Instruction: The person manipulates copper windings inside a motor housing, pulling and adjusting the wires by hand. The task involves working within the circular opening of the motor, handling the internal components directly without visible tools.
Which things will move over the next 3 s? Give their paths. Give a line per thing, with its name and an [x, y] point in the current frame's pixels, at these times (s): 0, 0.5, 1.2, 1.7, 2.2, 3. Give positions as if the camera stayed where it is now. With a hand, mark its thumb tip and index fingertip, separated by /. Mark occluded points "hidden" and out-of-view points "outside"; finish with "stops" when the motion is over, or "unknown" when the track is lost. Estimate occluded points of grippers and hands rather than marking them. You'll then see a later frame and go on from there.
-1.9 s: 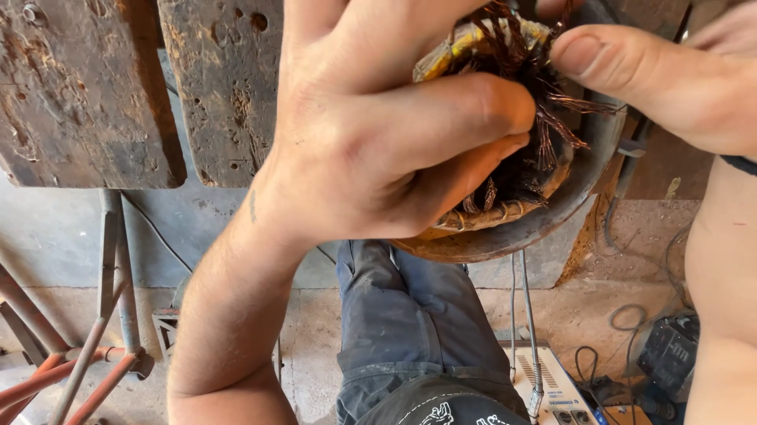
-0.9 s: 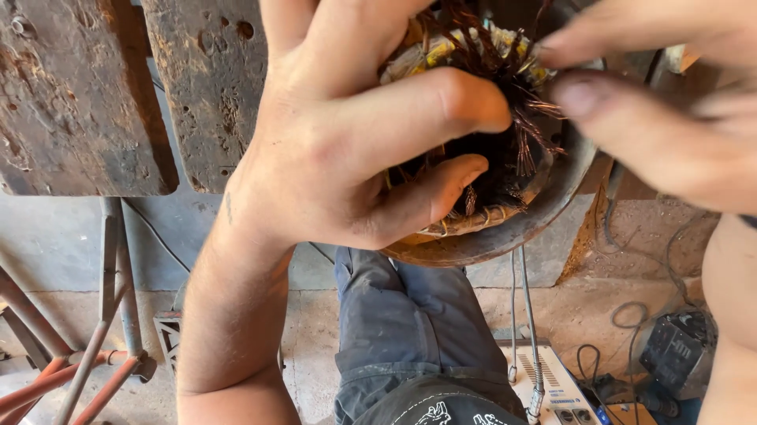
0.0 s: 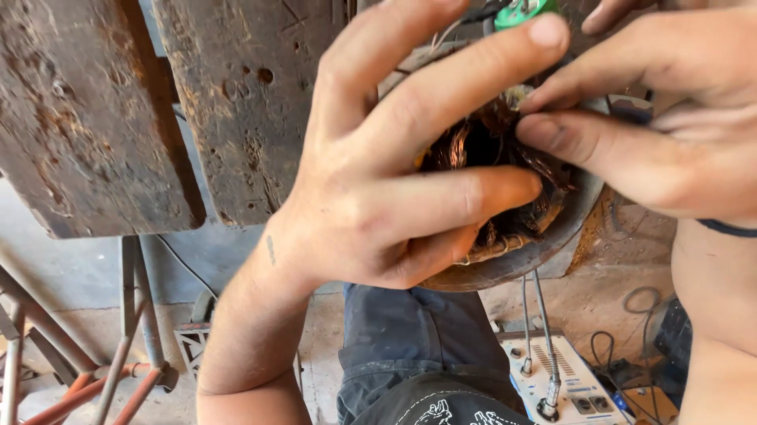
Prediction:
copper wire windings: [503, 130] [533, 151] [539, 175] [543, 193] [539, 208] [530, 150]
left hand: [479, 214]/[521, 189] [471, 203]/[517, 169] [606, 99]/[570, 119] [538, 122]/[526, 137] [560, 107]/[549, 119] [541, 147]/[509, 158]
right hand: [527, 123]/[540, 99] [573, 160]/[587, 157] [566, 191]/[569, 177] [600, 159]/[593, 144] [588, 176]/[580, 152] [550, 176]/[545, 161]

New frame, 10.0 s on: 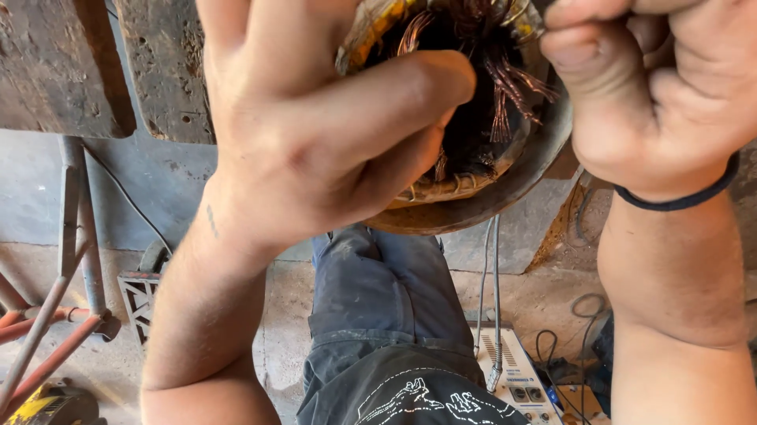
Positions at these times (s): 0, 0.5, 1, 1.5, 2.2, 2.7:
copper wire windings: [491, 53] [483, 49] [475, 21] [476, 23] outside outside
left hand: [425, 74]/[440, 94] [434, 74]/[453, 73] outside/[360, 13] unknown
right hand: [562, 24]/[585, 24] outside outside outside outside outside

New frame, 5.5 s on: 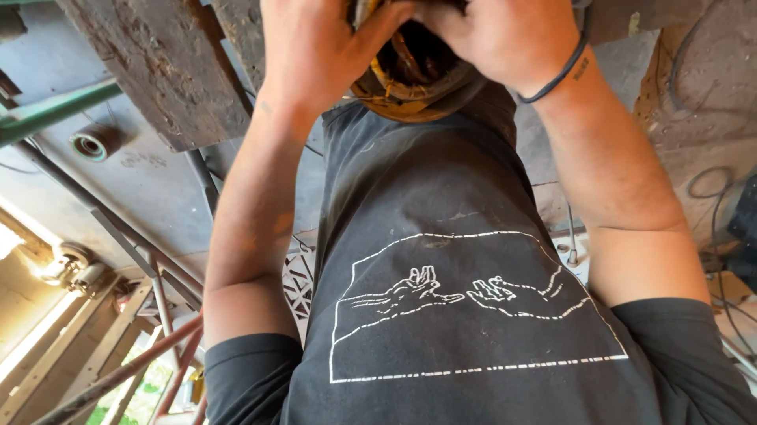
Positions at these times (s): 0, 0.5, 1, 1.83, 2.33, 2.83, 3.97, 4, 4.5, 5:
copper wire windings: hidden hidden [436, 37] outside outside outside outside outside outside [377, 14]

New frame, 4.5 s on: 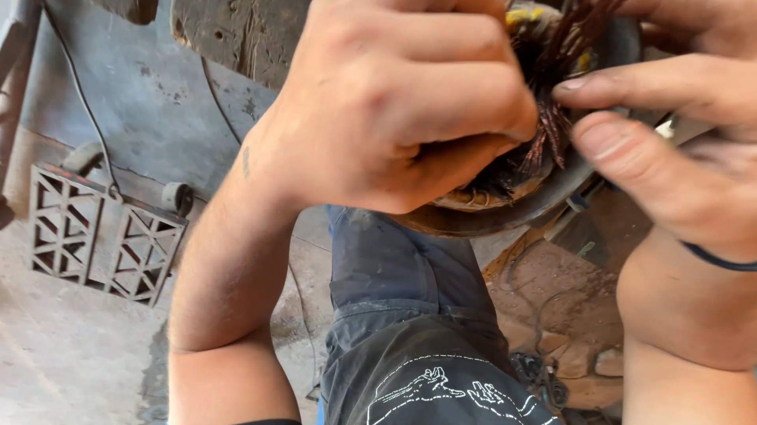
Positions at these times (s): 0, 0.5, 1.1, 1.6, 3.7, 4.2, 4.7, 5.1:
copper wire windings: [550, 77] [488, 72] [544, 50] [561, 140] hidden hidden hidden [520, 48]
left hand: [516, 100]/[507, 134] [459, 163]/[473, 175] [414, 145]/[436, 157] [409, 143]/[432, 151] unknown

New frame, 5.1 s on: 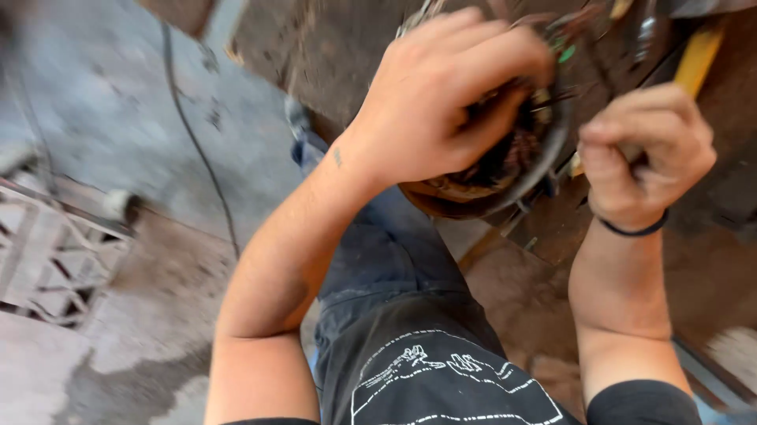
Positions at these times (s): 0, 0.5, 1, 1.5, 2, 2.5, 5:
copper wire windings: [520, 124] [608, 66] [582, 90] [567, 93] [559, 104] [570, 97] hidden
left hand: [521, 79]/[531, 84] [559, 57]/[573, 38] [601, 53]/[583, 23] [607, 40]/[583, 39] [566, 30]/[539, 36] [581, 42]/[599, 5] unknown
right hand: [588, 138]/[590, 131] [628, 154]/[629, 145] [632, 138]/[636, 130] [590, 130]/[587, 112] [595, 133]/[592, 136] [622, 112]/[593, 119] [596, 136]/[601, 131]

